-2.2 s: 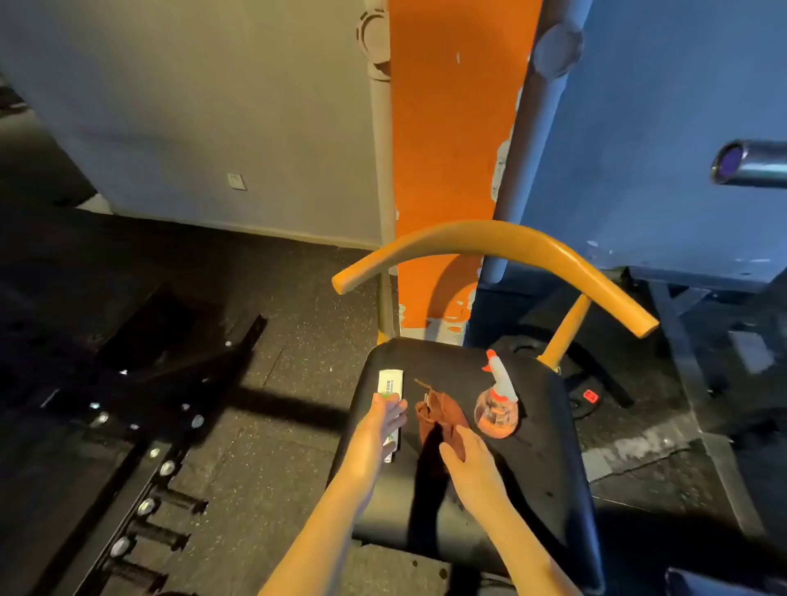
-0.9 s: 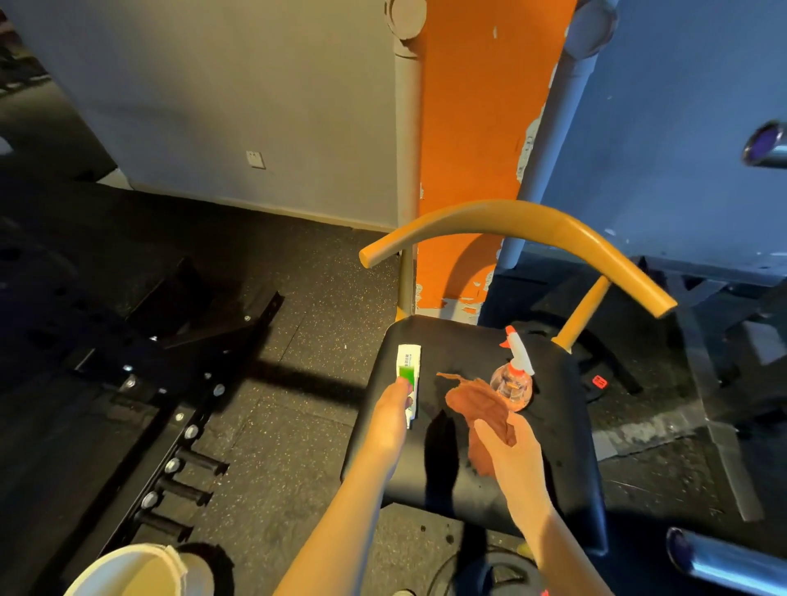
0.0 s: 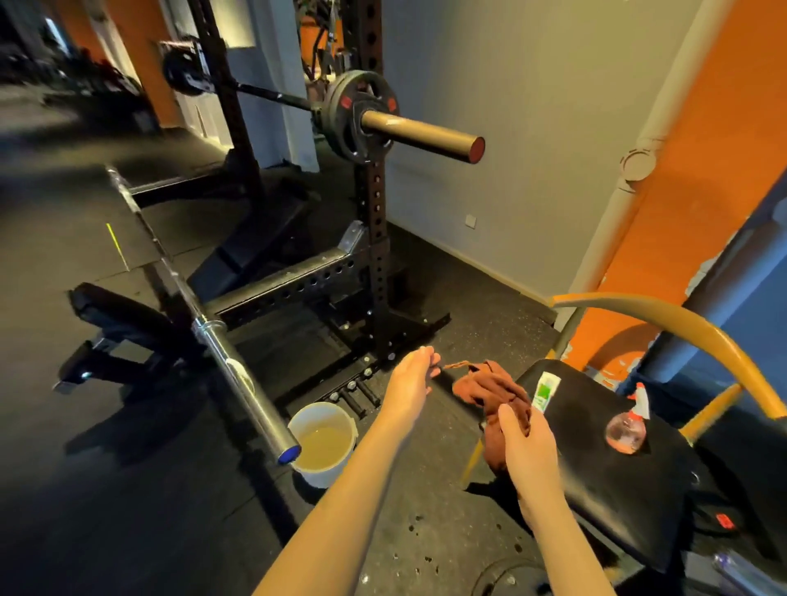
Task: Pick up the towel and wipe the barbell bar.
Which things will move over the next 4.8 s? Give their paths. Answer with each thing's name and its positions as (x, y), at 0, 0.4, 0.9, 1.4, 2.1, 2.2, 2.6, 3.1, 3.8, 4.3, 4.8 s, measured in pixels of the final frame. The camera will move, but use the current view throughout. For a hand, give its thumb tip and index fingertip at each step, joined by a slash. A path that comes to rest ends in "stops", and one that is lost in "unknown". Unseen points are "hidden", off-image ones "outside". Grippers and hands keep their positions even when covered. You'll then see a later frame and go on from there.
brown towel: (494, 399) (314, 410) (245, 362) (225, 358) (233, 372) (228, 366) (241, 372) (235, 360) (248, 377) (252, 388) (252, 392)
left hand: (431, 350)/(441, 355) (235, 357)/(253, 354) (188, 331)/(195, 336) (201, 318)/(212, 320) (221, 325)/(232, 326) (221, 327)/(231, 328) (223, 331)/(234, 332) (223, 347)/(233, 344) (227, 337)/(236, 342) (216, 335)/(238, 341) (222, 350)/(241, 338)
right hand: (504, 406)/(507, 394) (322, 409)/(337, 399) (250, 363)/(262, 352) (223, 359)/(242, 345) (253, 354)/(257, 362) (246, 351)/(253, 357) (267, 350)/(268, 369) (245, 343)/(255, 355) (255, 375)/(264, 376) (260, 382)/(261, 391) (260, 384)/(265, 391)

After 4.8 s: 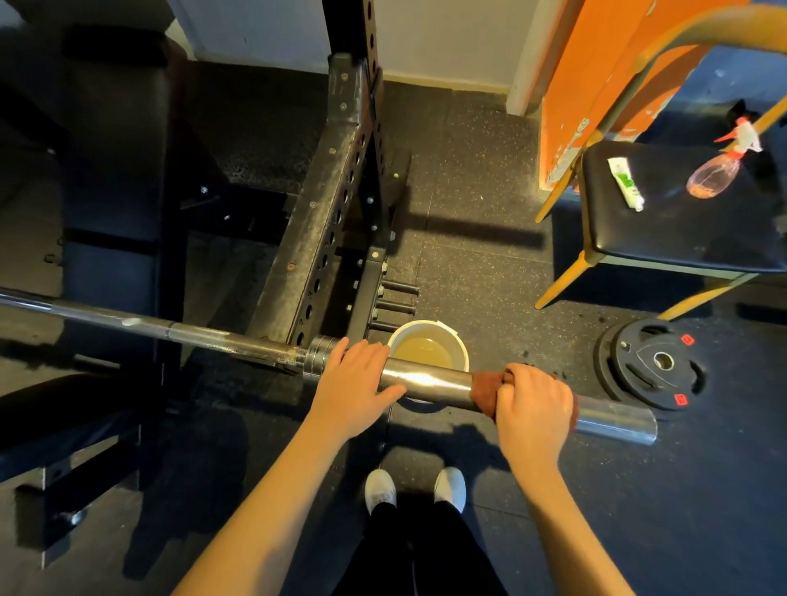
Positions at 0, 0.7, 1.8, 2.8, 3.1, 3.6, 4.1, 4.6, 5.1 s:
brown towel: (498, 393) (489, 388) (530, 401) (595, 400) (596, 420) (639, 419) (547, 402) (528, 401) (529, 397)
left hand: (405, 378)/(393, 342) (435, 386)/(427, 351) (473, 408)/(455, 375) (469, 411)/(459, 374) (466, 410)/(465, 371) (470, 408)/(466, 369) (470, 407)/(465, 370) stops
right hand: (510, 379)/(505, 380) (488, 381)/(488, 381) (542, 379)/(530, 385) (561, 404)/(553, 400) (602, 400)/(596, 404) (643, 368)/(647, 368) (549, 378)/(551, 384) (532, 391)/(532, 377) (530, 391)/(532, 378)

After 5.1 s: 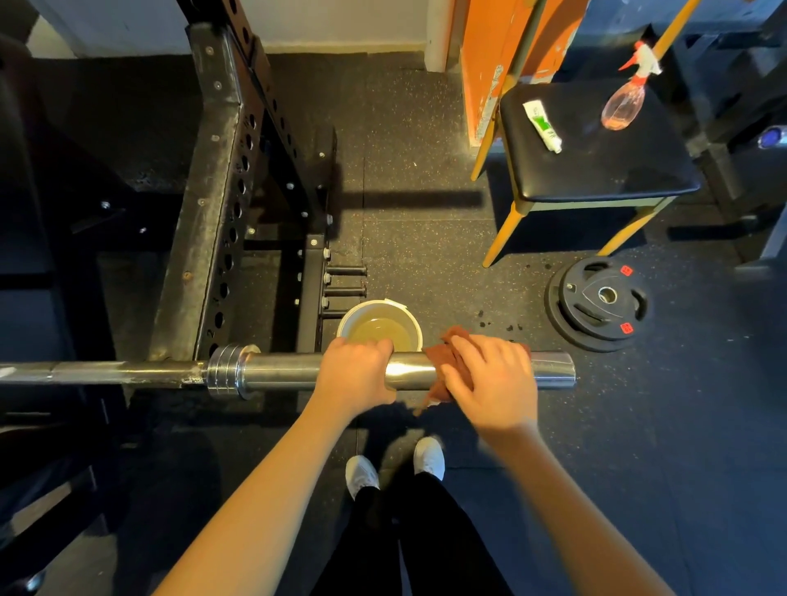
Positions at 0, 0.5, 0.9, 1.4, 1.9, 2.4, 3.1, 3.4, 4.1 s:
brown towel: (451, 365) (477, 369) (464, 365) (466, 365) (498, 368) (496, 369) (469, 366) (506, 364) (442, 368)
left hand: (397, 381)/(390, 348) (395, 380)/(389, 351) (396, 394)/(396, 357) (398, 377)/(392, 349) (408, 392)/(407, 353) (411, 377)/(402, 349) (403, 395)/(391, 351) (405, 382)/(389, 349) (367, 390)/(364, 353)
right hand: (448, 359)/(454, 344) (481, 357)/(478, 343) (468, 359)/(467, 345) (461, 362)/(467, 346) (498, 353)/(498, 341) (497, 359)/(500, 345) (467, 360)/(467, 351) (502, 341)/(497, 345) (438, 369)/(447, 352)

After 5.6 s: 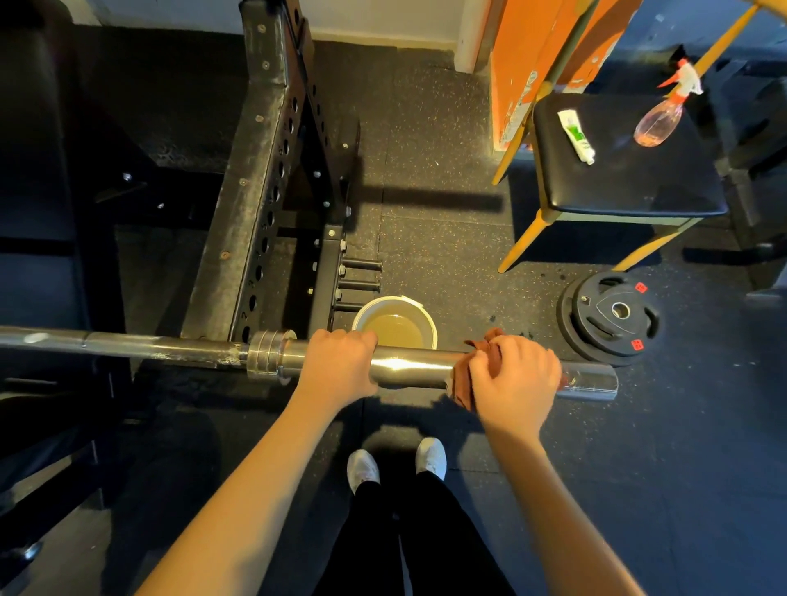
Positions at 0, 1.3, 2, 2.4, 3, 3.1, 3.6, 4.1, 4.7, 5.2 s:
brown towel: (480, 369) (470, 369) (446, 369) (423, 366) (381, 362) (345, 361) (321, 356) (326, 360) (338, 359) (311, 359)
left hand: (381, 371)/(373, 339) (380, 385)/(379, 332) (376, 374)/(371, 347) (325, 371)/(319, 323) (309, 378)/(314, 312) (295, 388)/(303, 312) (291, 377)/(300, 326) (281, 390)/(291, 331) (287, 378)/(289, 320) (292, 369)/(290, 329)
right hand: (482, 349)/(485, 355) (470, 352)/(469, 345) (441, 365)/(440, 347) (419, 372)/(417, 349) (375, 351)/(383, 341) (337, 354)/(347, 342) (313, 367)/(321, 339) (321, 372)/(330, 342) (329, 357)/(344, 338) (305, 354)/(318, 336)

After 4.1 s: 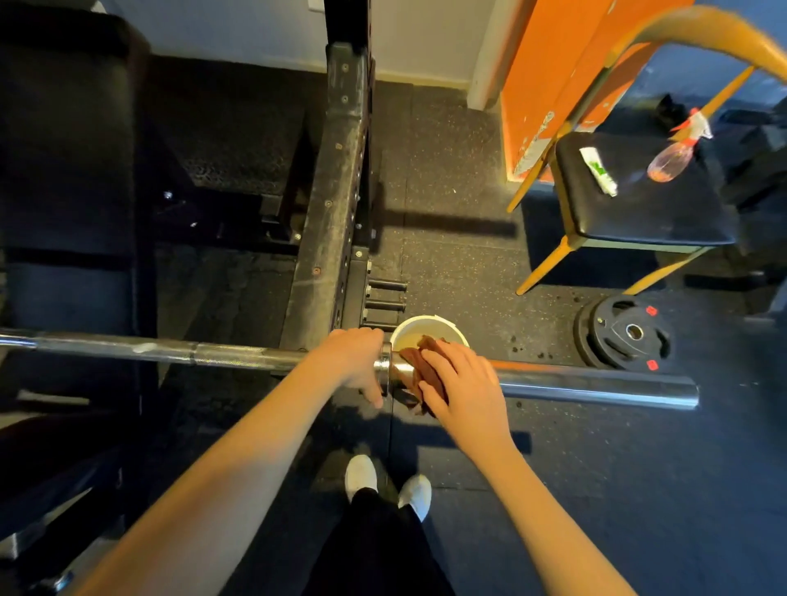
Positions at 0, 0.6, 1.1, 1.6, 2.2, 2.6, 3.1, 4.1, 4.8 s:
brown towel: (425, 371) (438, 371) (411, 370) (410, 370) (455, 373) (437, 373) (405, 369) (566, 378) (645, 383)
left hand: (384, 400)/(384, 344) (386, 389)/(385, 334) (388, 381)/(388, 342) (388, 385)/(386, 339) (388, 392)/(390, 332) (386, 389)/(386, 341) (376, 377)/(379, 326) (458, 381)/(469, 350) (456, 376)/(464, 349)
right hand: (424, 383)/(427, 355) (434, 368)/(439, 351) (407, 366)/(415, 349) (409, 370)/(409, 352) (454, 371)/(456, 353) (431, 371)/(433, 351) (400, 372)/(404, 350) (577, 378)/(581, 354) (657, 380)/(664, 367)

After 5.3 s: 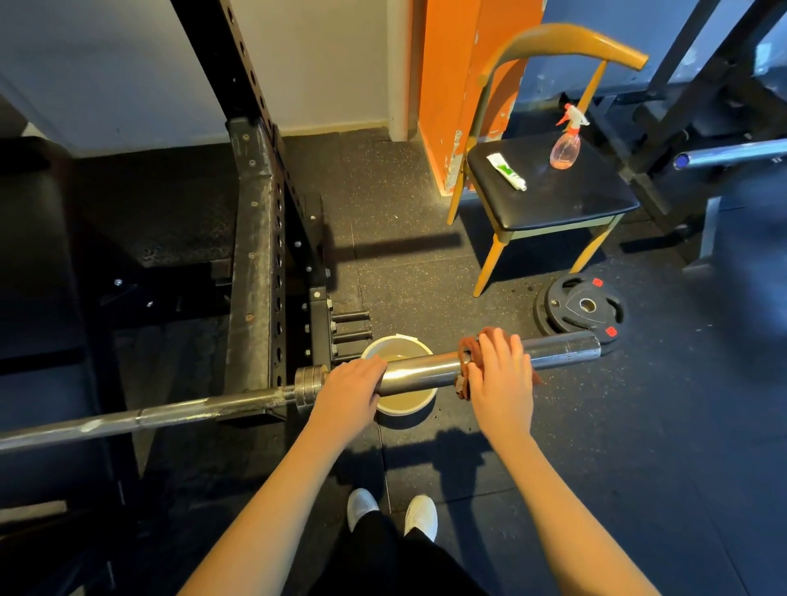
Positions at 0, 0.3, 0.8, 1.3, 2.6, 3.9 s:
brown towel: (473, 364) (414, 374) (348, 384) (301, 378) (246, 391) (256, 358)
chrome barbell bar: (312, 388) (318, 391) (304, 391) (291, 392) (262, 386) (264, 378)
left hand: (383, 386)/(388, 361) (347, 390)/(355, 358) (286, 399)/(291, 362) (219, 412)/(216, 375) (185, 409)/(163, 359) (190, 422)/(166, 364)
right hand: (472, 363)/(476, 344) (407, 383)/(415, 349) (346, 410)/(352, 369) (295, 385)/(295, 362) (233, 388)/(234, 368) (259, 355)/(258, 339)

